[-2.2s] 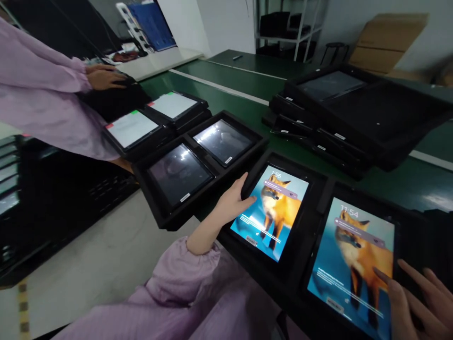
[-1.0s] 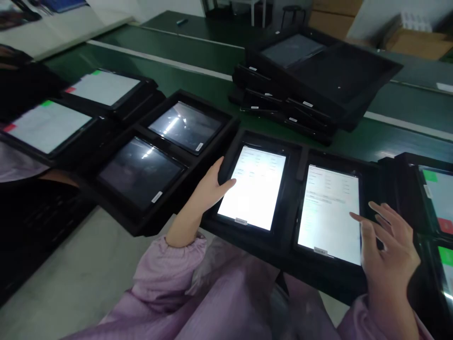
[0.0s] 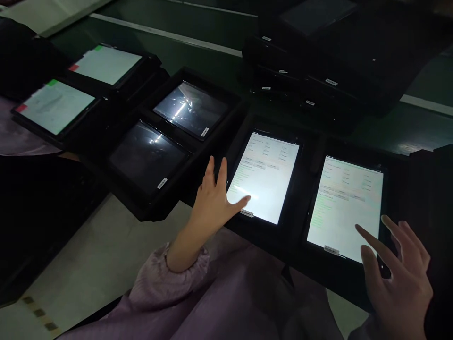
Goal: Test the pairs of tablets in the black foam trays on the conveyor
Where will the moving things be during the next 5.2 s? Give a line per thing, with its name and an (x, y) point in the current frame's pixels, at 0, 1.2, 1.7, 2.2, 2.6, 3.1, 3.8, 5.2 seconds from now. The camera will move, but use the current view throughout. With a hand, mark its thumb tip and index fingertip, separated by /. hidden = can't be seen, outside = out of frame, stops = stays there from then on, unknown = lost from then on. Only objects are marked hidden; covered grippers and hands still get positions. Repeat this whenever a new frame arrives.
left hand: (251, 196)/(225, 157) (233, 181)/(224, 161) (231, 192)/(227, 163) (232, 196)/(226, 163) (232, 197)/(225, 162) (229, 180)/(225, 161) (244, 158)/(229, 137) (241, 157)/(226, 142)
right hand: (360, 245)/(352, 234) (359, 254)/(350, 250) (325, 248)/(315, 243) (335, 247)/(324, 243) (334, 249)/(322, 245) (332, 244)/(321, 240) (363, 235)/(345, 229) (379, 211)/(369, 204)

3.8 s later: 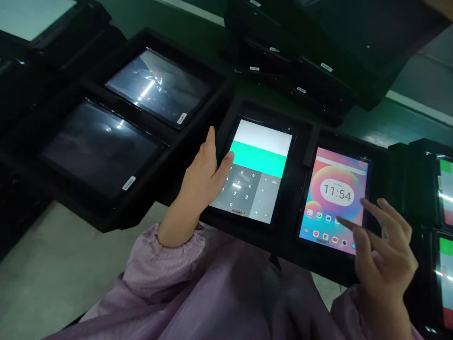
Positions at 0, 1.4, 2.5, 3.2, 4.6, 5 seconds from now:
left hand: (233, 151)/(213, 124) (228, 149)/(209, 130) (231, 150)/(215, 128) (233, 152)/(213, 130) (224, 162)/(218, 135) (230, 164)/(218, 134)
right hand: (353, 226)/(337, 220) (365, 201)/(355, 194) (374, 203)/(358, 197) (359, 201)/(346, 194) (262, 180)/(250, 170) (284, 171)/(275, 168)

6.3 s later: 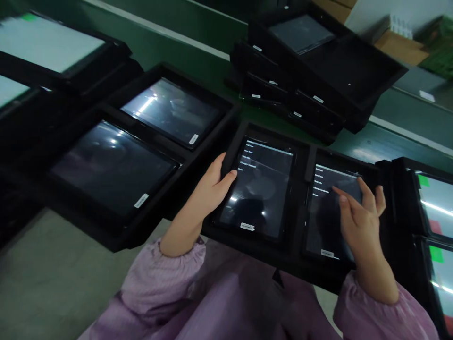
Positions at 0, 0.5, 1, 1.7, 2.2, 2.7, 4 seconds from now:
left hand: (233, 168)/(230, 153) (245, 153)/(237, 135) (240, 148)/(233, 136) (240, 156)/(234, 136) (245, 151)/(237, 137) (242, 147)/(240, 139) (241, 159)/(238, 148)
right hand: (344, 199)/(334, 189) (375, 204)/(355, 191) (356, 208)/(337, 198) (369, 203)/(340, 201) (324, 203)/(312, 195) (360, 186)/(342, 184) (366, 207)/(348, 196)

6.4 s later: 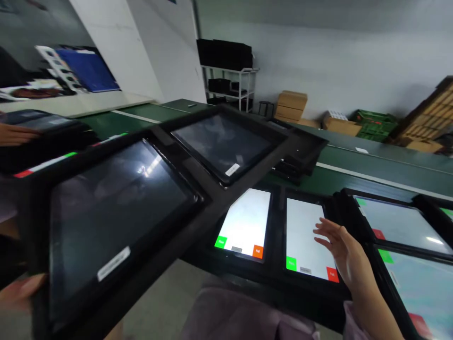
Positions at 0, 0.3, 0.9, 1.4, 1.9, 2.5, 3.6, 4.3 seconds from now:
black foam tray with tablets: hidden (256, 234) (280, 224) stops
right hand: (342, 222)/(321, 220) (366, 233)/(353, 218) (326, 226)/(333, 236) (321, 217)/(327, 215) (321, 211)/(329, 211) (328, 210)/(332, 209) (324, 239)/(320, 231) (330, 245)/(318, 242)

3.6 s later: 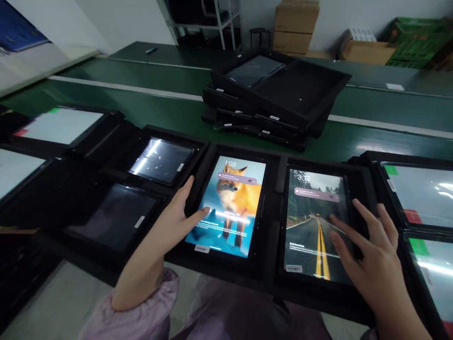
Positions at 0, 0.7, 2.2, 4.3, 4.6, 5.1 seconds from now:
black tablet: (319, 225) (319, 225) (323, 226) hidden (269, 94) (269, 94)
left hand: (208, 204)/(191, 176) (208, 184)/(191, 168) (188, 206)/(190, 192) (189, 208)/(194, 194) stops
right hand: (334, 235)/(328, 221) (342, 246)/(326, 241) (330, 193)/(343, 197) unknown

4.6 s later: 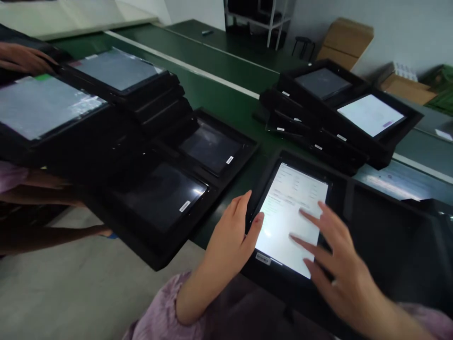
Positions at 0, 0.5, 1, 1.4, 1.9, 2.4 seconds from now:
right hand: (304, 245)/(291, 229) (301, 260)/(287, 246) (292, 267)/(279, 248) (296, 270)/(281, 261) (302, 263)/(286, 248) (316, 249)/(307, 246)

